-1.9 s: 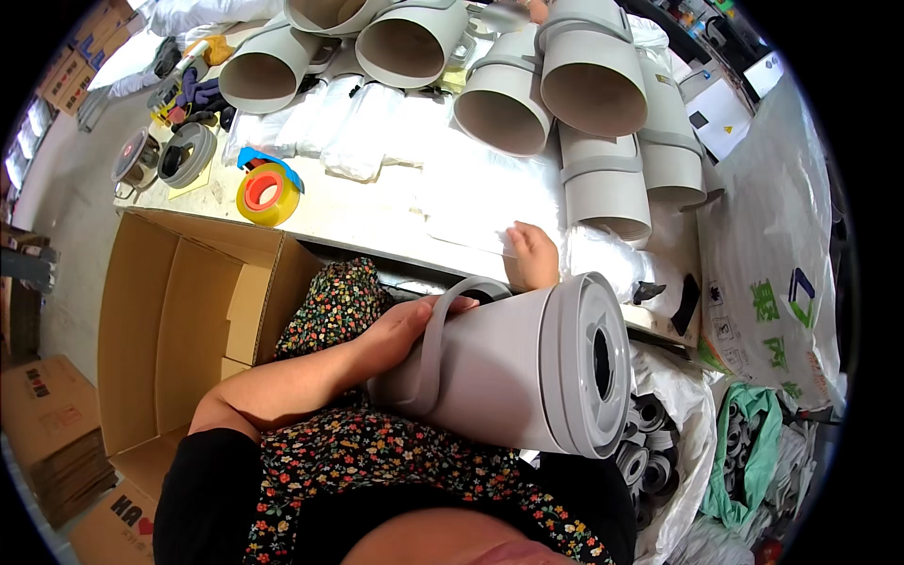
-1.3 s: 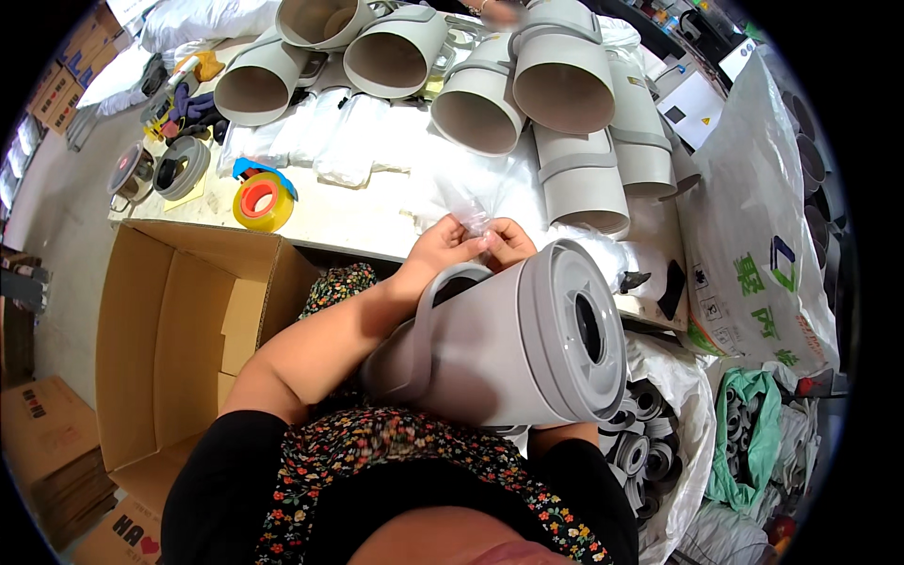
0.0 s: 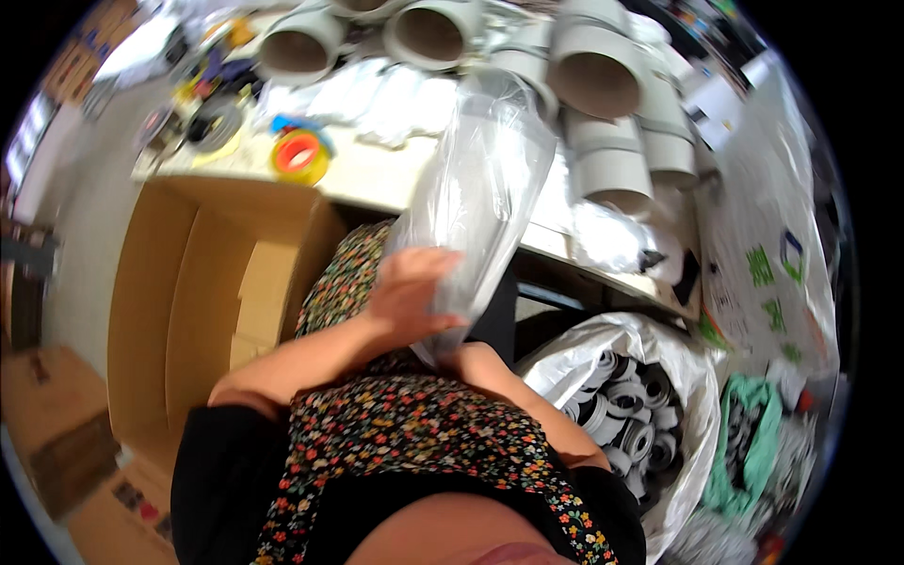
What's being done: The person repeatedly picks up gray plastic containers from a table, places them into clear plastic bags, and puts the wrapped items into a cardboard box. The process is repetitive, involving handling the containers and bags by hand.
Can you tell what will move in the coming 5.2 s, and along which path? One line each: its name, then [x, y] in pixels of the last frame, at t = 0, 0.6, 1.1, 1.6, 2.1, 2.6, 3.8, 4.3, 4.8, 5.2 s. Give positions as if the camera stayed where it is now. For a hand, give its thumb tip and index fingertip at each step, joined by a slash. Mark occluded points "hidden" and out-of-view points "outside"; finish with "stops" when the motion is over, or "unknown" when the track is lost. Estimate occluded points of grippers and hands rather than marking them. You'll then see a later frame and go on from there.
gray plastic jug shell: [466, 212] [189, 341] [212, 376] hidden hidden hidden hidden hidden hidden hidden
clear plastic bag: [466, 212] [190, 338] [212, 376] hidden hidden hidden hidden hidden hidden hidden
gray plastic jug shell: [593, 59] [593, 59] [593, 59] [621, 68] [521, 263] [466, 253] [394, 152] [470, 234] [540, 338] [555, 321]
round gray screw base: hidden hidden hidden hidden hidden hidden hidden [507, 439] [631, 379] [628, 318]
left hand: [460, 315]/[457, 257] [190, 344]/[183, 331] [245, 381]/[237, 374] [246, 301]/[247, 290] [431, 243]/[439, 179] [418, 240]/[418, 231] [311, 160]/[337, 156] [415, 229]/[423, 206] [462, 339]/[486, 300] [474, 323]/[497, 280]
right hand: [451, 373]/[445, 372] [420, 294]/[418, 285] [555, 335]/[555, 326] [667, 82]/[649, 78] [595, 316]/[595, 301] [785, 251]/[786, 258] [472, 371]/[469, 359] [519, 438]/[521, 444] [638, 416]/[651, 391] [626, 389]/[657, 337]

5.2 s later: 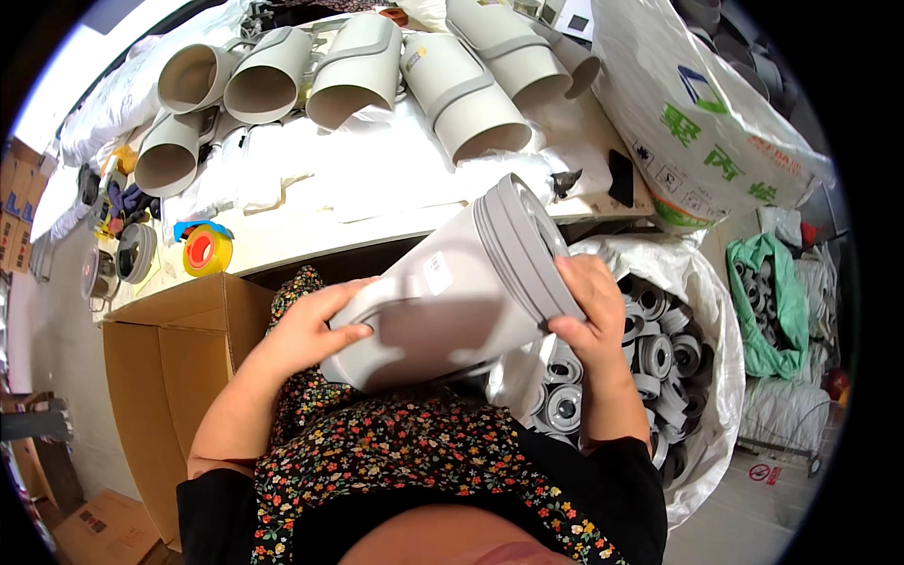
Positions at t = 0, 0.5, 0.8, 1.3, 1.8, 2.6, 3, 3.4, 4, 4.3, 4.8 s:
gray plastic jug shell: [438, 297] [422, 301] [416, 287] [428, 309] [426, 301] [435, 307] [416, 285] [397, 240] [308, 277] [229, 417] [299, 452]
round gray screw base: [530, 251] [516, 245] [485, 210] [505, 276] [503, 273] [504, 282] [475, 245] [402, 127] [287, 170] [195, 338] hidden
clear plastic bag: hidden hidden hidden [357, 171] [374, 166] [372, 176] [432, 238] [388, 240] [273, 299] [232, 416] [294, 449]
left hand: [368, 334]/[375, 284] [343, 305]/[350, 280] [420, 409]/[429, 361] [336, 279]/[378, 251] [339, 284]/[373, 250] [308, 162]/[305, 165] [319, 210]/[327, 188] [307, 343]/[309, 344] [232, 302]/[218, 275] [179, 439]/[175, 431] [303, 390]/[300, 385]
right hand: [542, 330]/[553, 258] [535, 341]/[533, 270] [491, 236]/[494, 196] [590, 234]/[542, 242] [424, 166]/[421, 170] [489, 158]/[458, 171] [531, 408]/[527, 391] [434, 356]/[442, 329] [350, 397]/[336, 391] [359, 361]/[352, 358] [447, 326]/[447, 324]

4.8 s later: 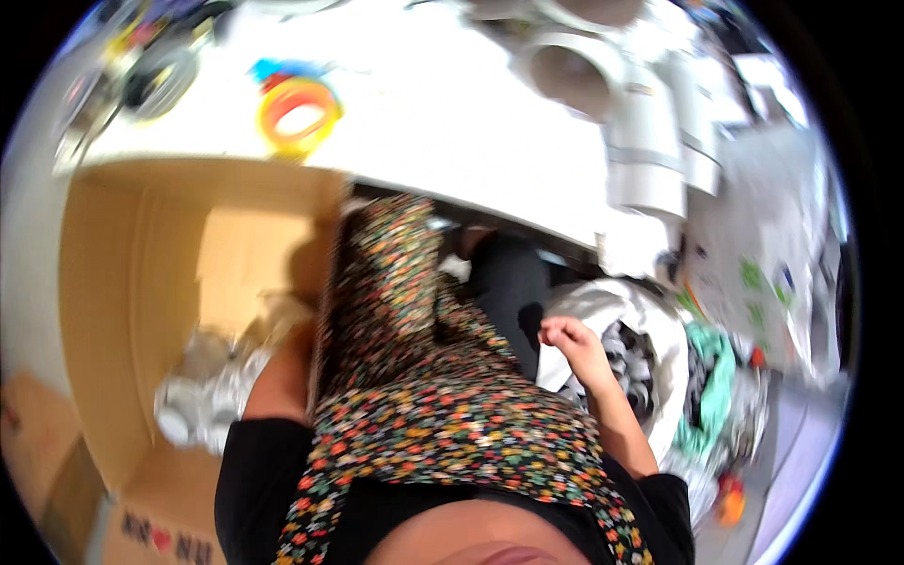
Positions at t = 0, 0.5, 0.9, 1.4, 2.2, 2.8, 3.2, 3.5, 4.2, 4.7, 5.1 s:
gray plastic jug shell: [643, 148] [664, 125] [596, 286] [489, 239] [355, 98] [483, 224] [547, 271] [604, 352] [624, 342] [626, 337] [617, 335]
gray plastic cup cap: hidden hidden hidden [839, 248] [598, 312] hidden hidden hidden hidden hidden hidden
round gray screw base: hidden hidden hidden hidden hidden hidden [586, 365] [636, 359] [691, 348] [693, 334] [687, 321]
left hand: [293, 303]/[289, 295] [297, 282]/[300, 273] [453, 208]/[478, 148] [474, 236]/[466, 233] [309, 176]/[311, 123] [510, 280]/[481, 236] [542, 334]/[525, 286] [552, 388]/[572, 359] [563, 360]/[562, 319] [541, 357]/[587, 305] [552, 412]/[563, 368]
right hand: [551, 332]/[545, 326] [684, 190]/[676, 171] [663, 308]/[662, 285] [827, 225]/[827, 217] [613, 321]/[628, 295] [535, 352]/[550, 353] [587, 372]/[609, 363] [671, 378]/[652, 360] [665, 391]/[702, 369] [667, 375]/[704, 350] [678, 357]/[693, 324]

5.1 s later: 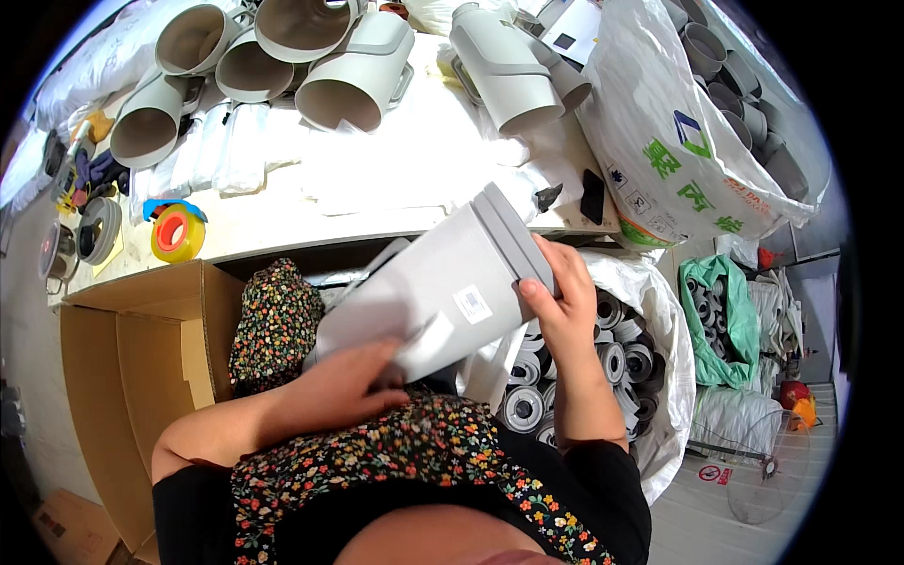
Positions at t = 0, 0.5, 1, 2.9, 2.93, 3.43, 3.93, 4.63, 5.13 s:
gray plastic jug shell: [431, 297] [422, 296] [421, 304] [376, 241] [377, 243] [369, 245] [357, 242] [391, 254] [391, 254]
round gray screw base: [514, 243] [498, 253] [498, 273] [422, 144] [424, 143] [430, 158] [416, 157] hidden hidden
clear plastic bag: hidden [383, 169] [383, 169] [378, 233] [380, 235] [368, 242] [354, 236] [357, 246] [371, 246]
gray plastic jug shell: [356, 75] [356, 75] [356, 75] [356, 75] [356, 75] [367, 80] [355, 79] [357, 75] [388, 86]
left hand: [399, 395]/[402, 351] [346, 316]/[346, 300] [342, 273]/[370, 263] [304, 307]/[307, 289] [306, 302]/[307, 282] [376, 114]/[362, 119] [331, 74]/[332, 79] [356, 107]/[345, 102] [376, 88]/[368, 87]
right hand: [523, 285]/[532, 241] [587, 263]/[531, 262] [460, 162]/[463, 155] [391, 359]/[389, 339] [386, 363]/[383, 345] [375, 381]/[371, 377] [369, 384]/[363, 381] [406, 113]/[405, 105] [437, 132]/[429, 125]

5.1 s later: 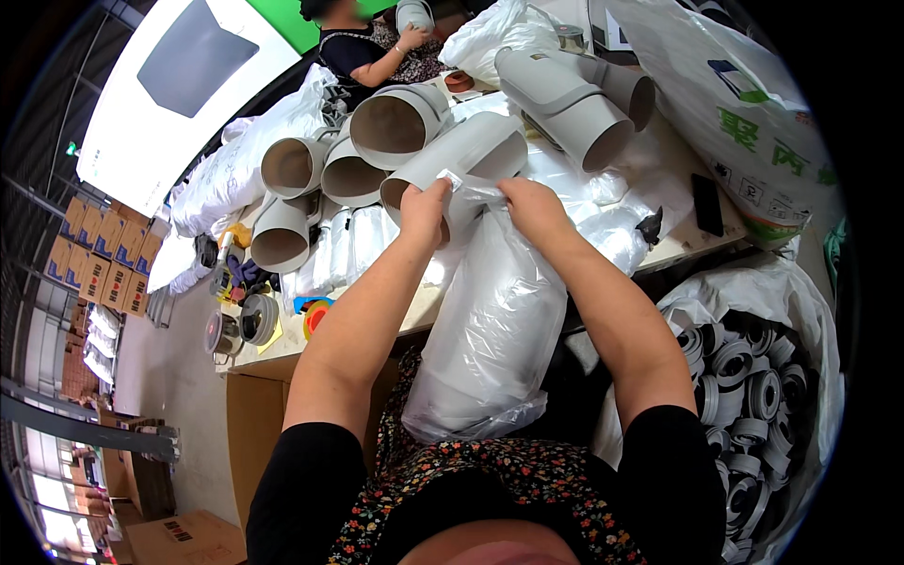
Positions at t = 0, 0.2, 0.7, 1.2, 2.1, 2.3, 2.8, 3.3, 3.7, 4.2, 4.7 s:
gray plastic jug shell: [487, 325] [487, 325] [487, 325] [487, 325] [488, 328] [487, 330] [500, 316] [444, 324] [272, 457] [392, 469] [317, 498]
gray plastic cup cap: hidden hidden hidden hidden hidden hidden hidden hidden [495, 400] [564, 396] [329, 451]
round gray screw base: hidden hidden [541, 238] [541, 238] [535, 236] [536, 245] [540, 239] [481, 240] hidden hidden hidden
clear plastic bag: [487, 318] [488, 320] [490, 325] [490, 325] [496, 321] [495, 323] [502, 310] [451, 320] [276, 460] [393, 469] [317, 498]
gray plastic jug shell: [455, 169] [450, 177] [447, 184] [446, 193] [257, 224] [273, 241] [336, 253] stops
left hand: [443, 177]/[440, 175] [419, 169]/[418, 173] [421, 181]/[436, 190] [421, 200]/[439, 209] [220, 311]/[232, 285] [280, 262]/[292, 253] [482, 388]/[476, 335] [372, 346]/[360, 317] [211, 482]/[221, 468] [414, 417]/[410, 417] [288, 466]/[309, 404]
right hand: [514, 196]/[506, 192] [522, 199]/[514, 192] [468, 225]/[449, 193] [471, 237]/[456, 204] [559, 345]/[558, 314] [564, 345]/[559, 319] [566, 377]/[569, 360] [543, 388]/[541, 380] [502, 377]/[490, 358] [580, 364]/[568, 358] [345, 407]/[316, 407]

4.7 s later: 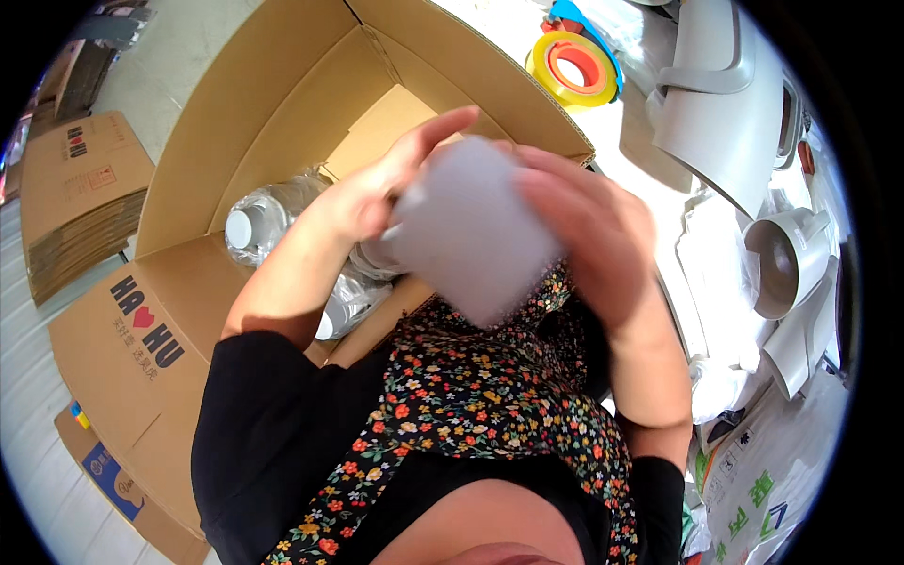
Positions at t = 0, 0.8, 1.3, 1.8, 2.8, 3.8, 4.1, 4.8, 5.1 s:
gray plastic jug shell: [720, 106] [732, 116] [676, 370] [641, 298] [666, 205] [632, 225] [647, 320] [661, 395] [697, 419]
round gray screw base: hidden hidden hidden hidden hidden [451, 486] [492, 488] [686, 448] [705, 436]
left hand: [391, 190]/[478, 122] [477, 170]/[479, 123] [619, 298]/[650, 238] [604, 248]/[610, 232] [629, 196]/[630, 168] [619, 205]/[641, 170] [612, 277]/[631, 256] [581, 348]/[612, 328] [594, 350]/[633, 330]
right hand: [566, 223]/[545, 181] [733, 203]/[715, 169] [689, 378]/[684, 377] unknown

